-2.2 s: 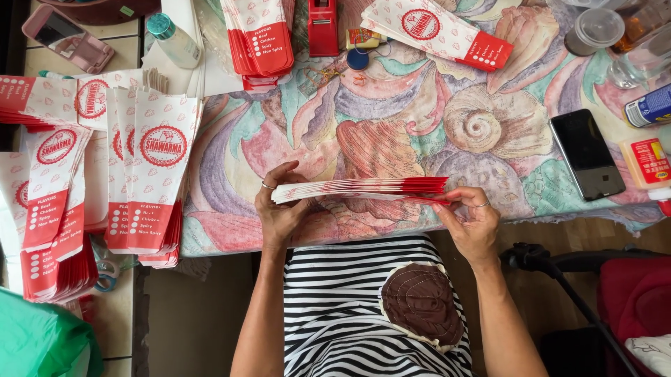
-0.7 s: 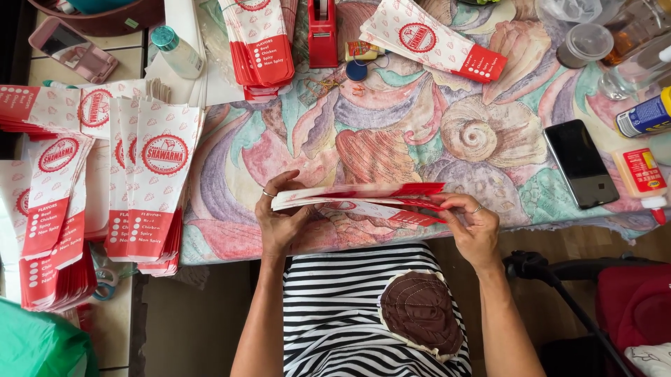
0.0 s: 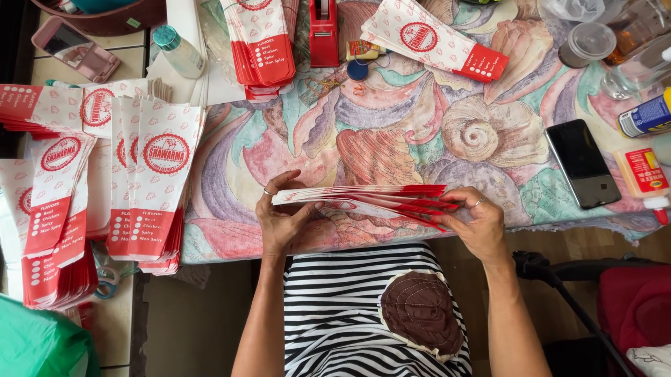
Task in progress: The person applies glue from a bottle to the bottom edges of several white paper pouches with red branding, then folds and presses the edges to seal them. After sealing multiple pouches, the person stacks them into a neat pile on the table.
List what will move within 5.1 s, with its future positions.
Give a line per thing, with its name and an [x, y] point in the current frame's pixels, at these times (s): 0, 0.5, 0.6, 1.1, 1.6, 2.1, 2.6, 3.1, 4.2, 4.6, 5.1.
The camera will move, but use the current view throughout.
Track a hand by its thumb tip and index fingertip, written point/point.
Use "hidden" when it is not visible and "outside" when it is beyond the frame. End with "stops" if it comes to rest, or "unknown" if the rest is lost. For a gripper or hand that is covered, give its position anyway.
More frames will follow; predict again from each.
right hand: [433, 214]/[443, 200] [435, 207]/[439, 193] [449, 200]/[452, 197] [436, 205]/[443, 204] [439, 206]/[445, 198] [454, 197]/[451, 194] [442, 224]/[444, 223] [443, 218]/[445, 212] [442, 186]/[437, 181] [451, 191]/[442, 175] [441, 216]/[443, 207]

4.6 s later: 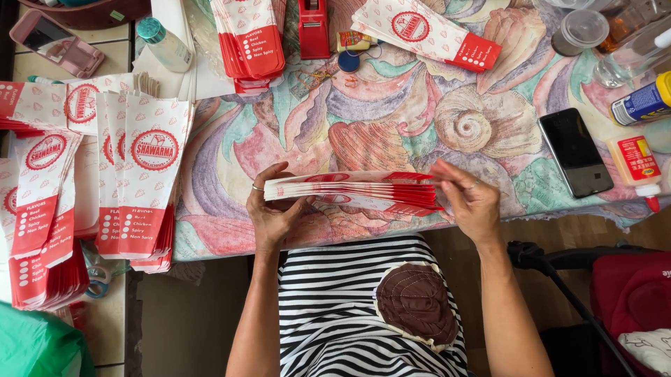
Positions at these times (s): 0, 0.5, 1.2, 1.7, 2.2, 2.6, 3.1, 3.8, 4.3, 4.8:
stack of red and white paper pouches: [351, 188] [350, 191] [351, 193] [350, 191] [350, 192] [350, 192] [351, 196] [352, 192] [351, 193] [388, 298]
left hand: [316, 196]/[284, 164] [313, 196]/[284, 166] [317, 200]/[287, 169] [319, 201]/[285, 167] [316, 197]/[283, 168] [317, 201]/[270, 162] [312, 195]/[271, 162] [315, 196]/[280, 164] [312, 196]/[287, 170] [333, 343]/[321, 229]
right hand: [444, 184]/[434, 167] [434, 208]/[436, 200] [414, 206]/[430, 172] [435, 208]/[436, 202] [435, 203]/[440, 198] [427, 206]/[432, 206] [414, 229]/[441, 177] [409, 213]/[439, 161] [416, 206]/[425, 203] [494, 314]/[532, 256]

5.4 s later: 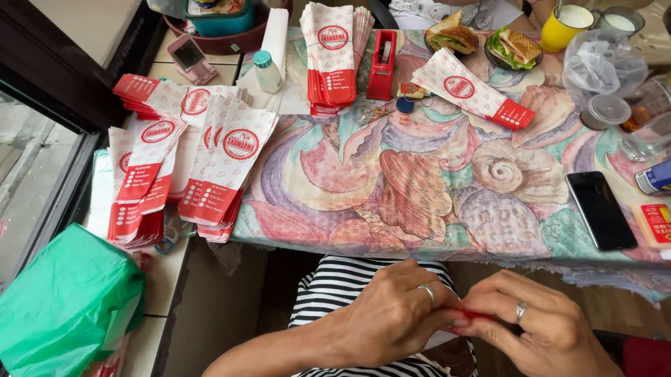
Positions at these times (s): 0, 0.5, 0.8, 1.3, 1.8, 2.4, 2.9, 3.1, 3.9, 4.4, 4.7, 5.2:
stack of red and white paper pouches: [446, 331] [441, 353] [427, 360] [452, 299] [432, 219] [400, 207] [484, 87] [491, 65] [473, 96] [493, 105] [394, 189] [395, 202]
stack of red and white paper pouches: [472, 93] [472, 93] [472, 93] [472, 93] [472, 93] [472, 93] [472, 93] [472, 93] [464, 103] [484, 112] [392, 204] [394, 214]
left hand: [465, 316]/[458, 309] [459, 335]/[458, 328] [463, 329]/[464, 323] [462, 300]/[460, 296] [351, 217]/[359, 204] [364, 210]/[362, 184] [339, 187]/[334, 169] [339, 182]/[332, 167] [338, 182]/[333, 169] [342, 182]/[331, 167] [365, 211]/[327, 151] [370, 211]/[356, 168]
right hand: [459, 325]/[465, 311] [463, 338]/[470, 341] [472, 329]/[471, 329] [459, 300]/[458, 281] [531, 226]/[541, 212] [441, 223]/[445, 202] [533, 115]/[544, 102] [537, 85]/[544, 81] [485, 108]/[505, 80] [513, 129]/[522, 99] [433, 205]/[427, 185] [437, 227]/[431, 209]

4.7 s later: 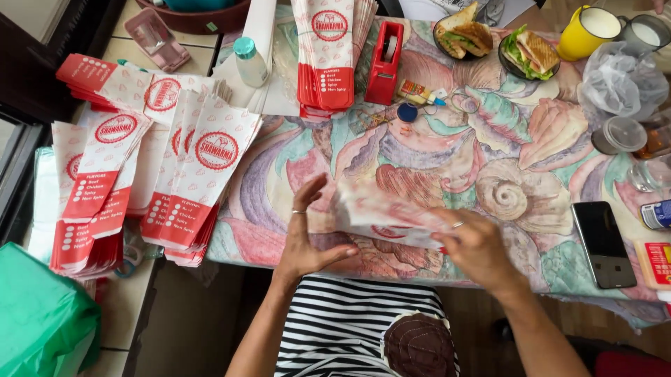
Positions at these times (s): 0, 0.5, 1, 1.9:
stack of red and white paper pouches: [392, 215] [393, 230] [394, 231] [398, 231]
stack of red and white paper pouches: [389, 230] [390, 240] [392, 243] [397, 243]
left hand: [362, 252]/[320, 178] [365, 241]/[352, 192] [362, 242]/[355, 197] [369, 240]/[365, 210]
right hand: [434, 237]/[430, 215] [435, 255]/[430, 237] [423, 262]/[437, 220] [429, 265]/[442, 218]

